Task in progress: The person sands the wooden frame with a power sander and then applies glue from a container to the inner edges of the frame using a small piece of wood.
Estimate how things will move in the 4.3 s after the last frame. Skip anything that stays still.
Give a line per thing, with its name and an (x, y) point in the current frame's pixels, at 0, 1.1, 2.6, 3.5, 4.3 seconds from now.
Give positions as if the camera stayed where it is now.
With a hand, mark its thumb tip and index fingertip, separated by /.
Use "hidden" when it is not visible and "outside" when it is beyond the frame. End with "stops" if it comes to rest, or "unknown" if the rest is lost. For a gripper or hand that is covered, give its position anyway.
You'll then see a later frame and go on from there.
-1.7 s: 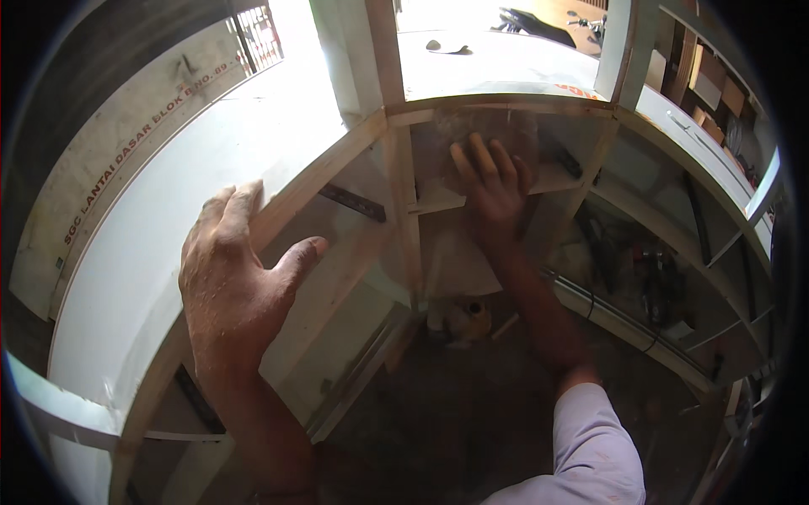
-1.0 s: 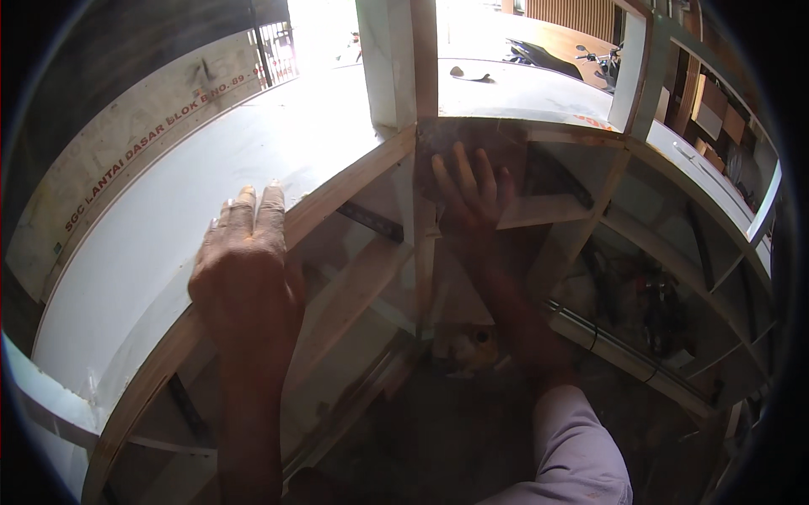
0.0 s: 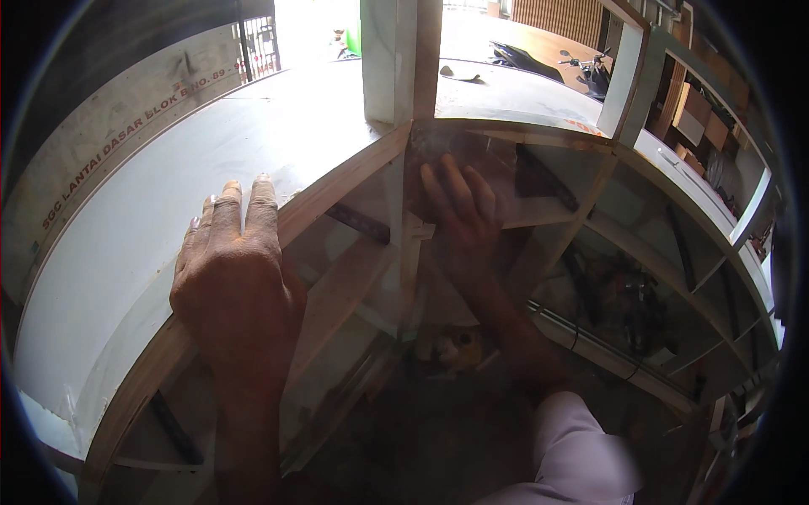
brown sandpaper sheet: (463, 167) (550, 180) (551, 196) (595, 152) (639, 137)
left hand: (252, 242)/(253, 179) (247, 241)/(247, 187) (246, 241)/(231, 190) (254, 238)/(225, 189) (244, 240)/(219, 193)
right hand: (449, 209)/(434, 172) (523, 202)/(529, 176) (553, 218)/(556, 197) (588, 159)/(602, 143) (624, 147)/(637, 129)

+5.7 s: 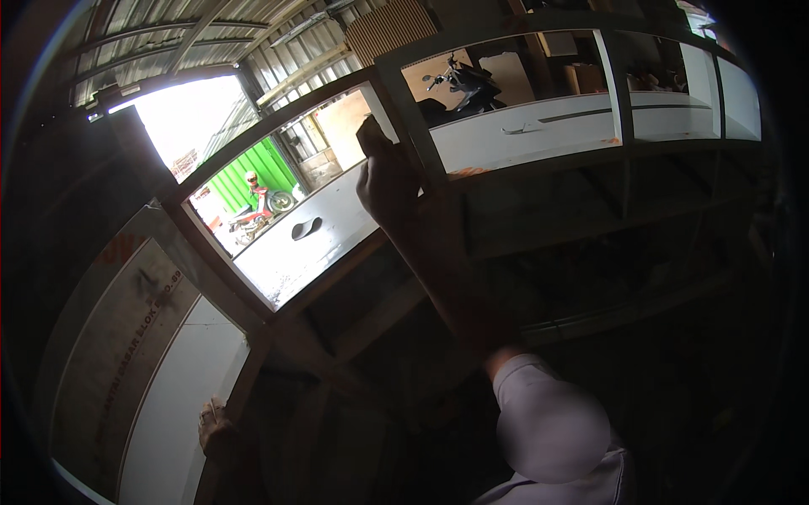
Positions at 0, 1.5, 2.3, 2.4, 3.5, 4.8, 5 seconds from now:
brown sandpaper sheet: (377, 141) (386, 114) (433, 296) (436, 293) (407, 257) (429, 212) (443, 228)
right hand: (378, 156)/(378, 130) (375, 127)/(373, 109) (457, 279)/(456, 276) (460, 282)/(459, 279) (408, 292)/(409, 266) (428, 226)/(432, 202) (441, 241)/(441, 215)

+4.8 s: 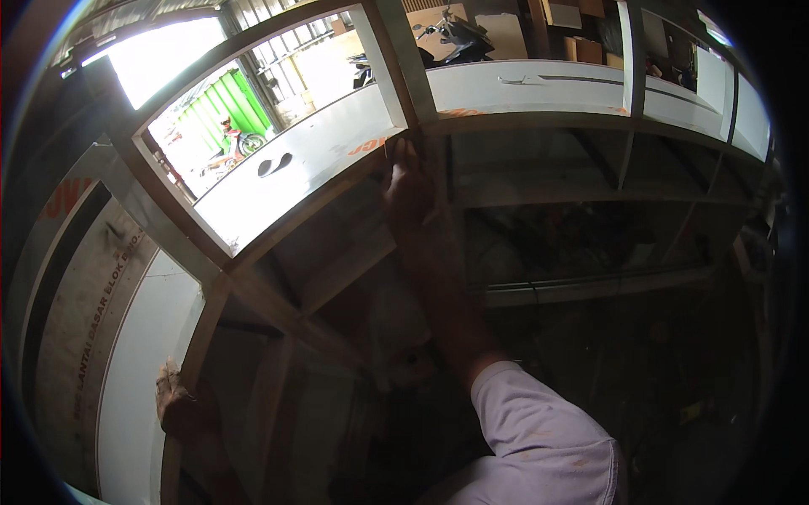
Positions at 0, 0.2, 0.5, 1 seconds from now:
brown sandpaper sheet: (398, 154) (414, 171) (405, 154) (419, 155)
right hand: (396, 169)/(403, 143) (410, 185)/(411, 157) (404, 169)/(405, 142) (411, 176)/(417, 143)

